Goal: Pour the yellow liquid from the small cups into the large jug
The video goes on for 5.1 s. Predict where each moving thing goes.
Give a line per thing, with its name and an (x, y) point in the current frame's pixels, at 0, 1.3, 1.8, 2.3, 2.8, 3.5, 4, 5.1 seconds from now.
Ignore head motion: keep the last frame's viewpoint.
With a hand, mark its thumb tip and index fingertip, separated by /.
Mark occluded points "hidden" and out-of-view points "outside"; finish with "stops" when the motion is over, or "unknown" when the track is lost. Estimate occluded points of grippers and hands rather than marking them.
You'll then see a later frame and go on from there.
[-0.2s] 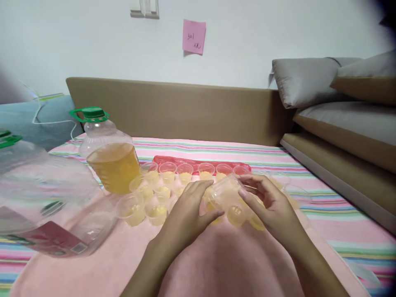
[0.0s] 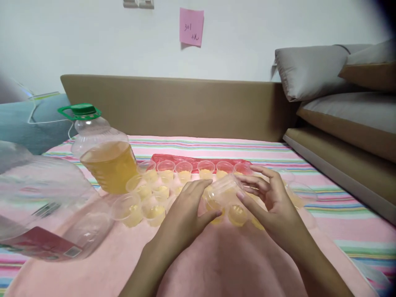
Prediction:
right hand: (240, 191)/(249, 169) (237, 193)/(240, 174) (237, 193)/(240, 176) (240, 188)/(249, 167) (249, 186)/(240, 172) (253, 186)/(237, 176) (260, 183)/(271, 169) (252, 188)/(243, 167)

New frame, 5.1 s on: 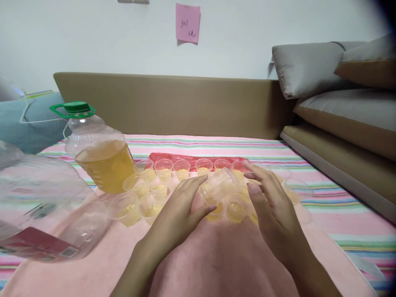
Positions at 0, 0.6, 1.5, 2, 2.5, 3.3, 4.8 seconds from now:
small clear plastic cup: (219, 186) (218, 187) (229, 200) (236, 189) (231, 195) (221, 193) hidden
left hand: (214, 204)/(208, 177) (214, 204)/(208, 178) (207, 202)/(230, 181) (216, 206)/(218, 187) (194, 186)/(200, 186) (191, 184)/(195, 183) (260, 245)/(248, 265)
right hand: (248, 185)/(239, 165) (244, 188)/(235, 176) (234, 205)/(229, 186) (243, 201)/(241, 180) (247, 197)/(231, 183) (228, 200)/(224, 183) unknown

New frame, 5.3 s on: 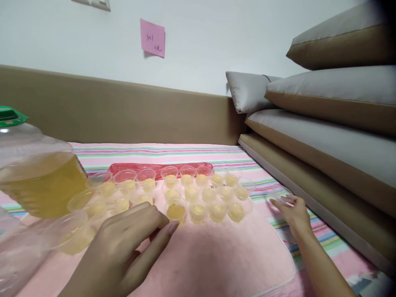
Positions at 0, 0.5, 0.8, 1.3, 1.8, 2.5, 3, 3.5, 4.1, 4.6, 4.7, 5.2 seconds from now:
small clear plastic cup: (237, 211) (237, 211) (237, 211) (238, 213) (254, 195) (163, 197) (172, 201) (173, 204) (177, 204) (176, 205) (176, 205) (171, 206)
left hand: (170, 223)/(157, 248) (166, 220)/(154, 244) (158, 221)/(146, 238) (153, 220)/(141, 237) (129, 207)/(119, 229) (91, 199)/(86, 219) (112, 201)/(110, 213) (113, 202)/(110, 216) (115, 202)/(111, 216) (116, 202)/(112, 217) (117, 203)/(111, 218) (167, 223)/(164, 190)
right hand: (269, 198)/(286, 198) (284, 195)/(290, 191) (241, 220)/(246, 199) (240, 212)/(242, 201) (258, 195)/(258, 180) (191, 201)/(196, 176) (186, 208)/(188, 185) (186, 211)/(185, 189) (190, 210)/(185, 188) (189, 211)/(187, 188) (189, 210)/(188, 189) (189, 211)/(180, 191)

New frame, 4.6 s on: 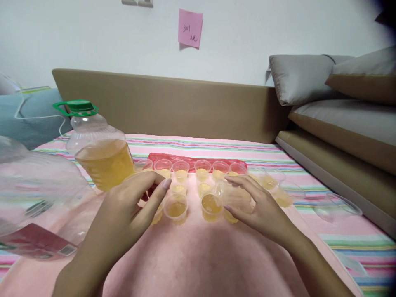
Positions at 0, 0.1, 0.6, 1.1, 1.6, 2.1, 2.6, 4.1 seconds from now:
small clear plastic cup: (233, 197) (232, 197) (229, 197) (224, 199) (216, 189) stops
left hand: (169, 185)/(164, 197) (170, 186)/(164, 199) (212, 213)/(208, 180) (215, 206)/(217, 186) (212, 202)/(208, 184) (213, 204)/(208, 185) (213, 203)/(208, 184) (212, 203)/(210, 182)
right hand: (228, 205)/(225, 181) (228, 204)/(227, 182) (228, 205)/(220, 184) (224, 204)/(216, 181) (236, 188)/(233, 165) (227, 190)/(229, 168) (228, 191)/(228, 170) (228, 192)/(229, 176)

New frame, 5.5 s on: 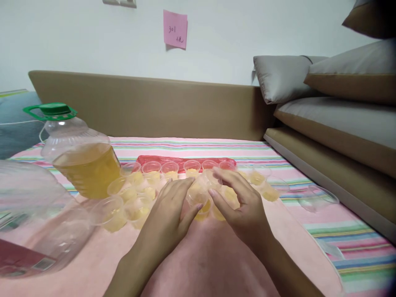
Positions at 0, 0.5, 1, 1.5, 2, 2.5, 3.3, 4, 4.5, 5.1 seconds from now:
left hand: (199, 202)/(196, 182) (199, 202)/(197, 182) (199, 204)/(196, 182) (199, 203)/(195, 182) (199, 203)/(196, 181) (199, 201)/(196, 177) (122, 177)/(135, 192) (174, 186)/(175, 176) (204, 205)/(199, 176) (209, 203)/(193, 165)
right hand: (213, 191)/(212, 172) (214, 191)/(215, 165) (214, 190)/(212, 170) (215, 191)/(211, 174) (215, 191)/(211, 176) (216, 192)/(220, 163) (222, 188)/(222, 169) (218, 193)/(227, 160) (214, 197)/(221, 162) (215, 195)/(221, 164)

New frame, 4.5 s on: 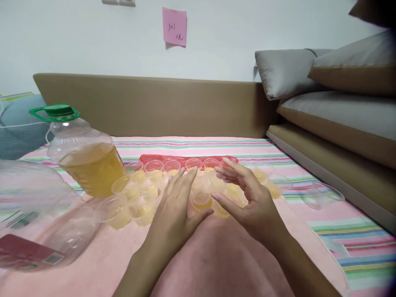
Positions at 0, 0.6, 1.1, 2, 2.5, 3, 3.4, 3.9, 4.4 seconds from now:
small clear plastic cup: (207, 186) (207, 185) (251, 162) outside outside (347, 180) (333, 183) hidden hidden
left hand: (205, 202)/(200, 174) (210, 200)/(194, 163) (172, 185)/(174, 195) (187, 191)/(185, 184) (186, 190)/(184, 182) (186, 190)/(182, 182) (186, 190)/(183, 182) (183, 189)/(182, 182) (182, 190)/(181, 183)
right hand: (215, 194)/(222, 159) (216, 193)/(222, 161) (270, 167)/(271, 158) (375, 184)/(395, 178) (386, 183)/outside (328, 183)/(355, 184) (320, 185)/(343, 184) unknown

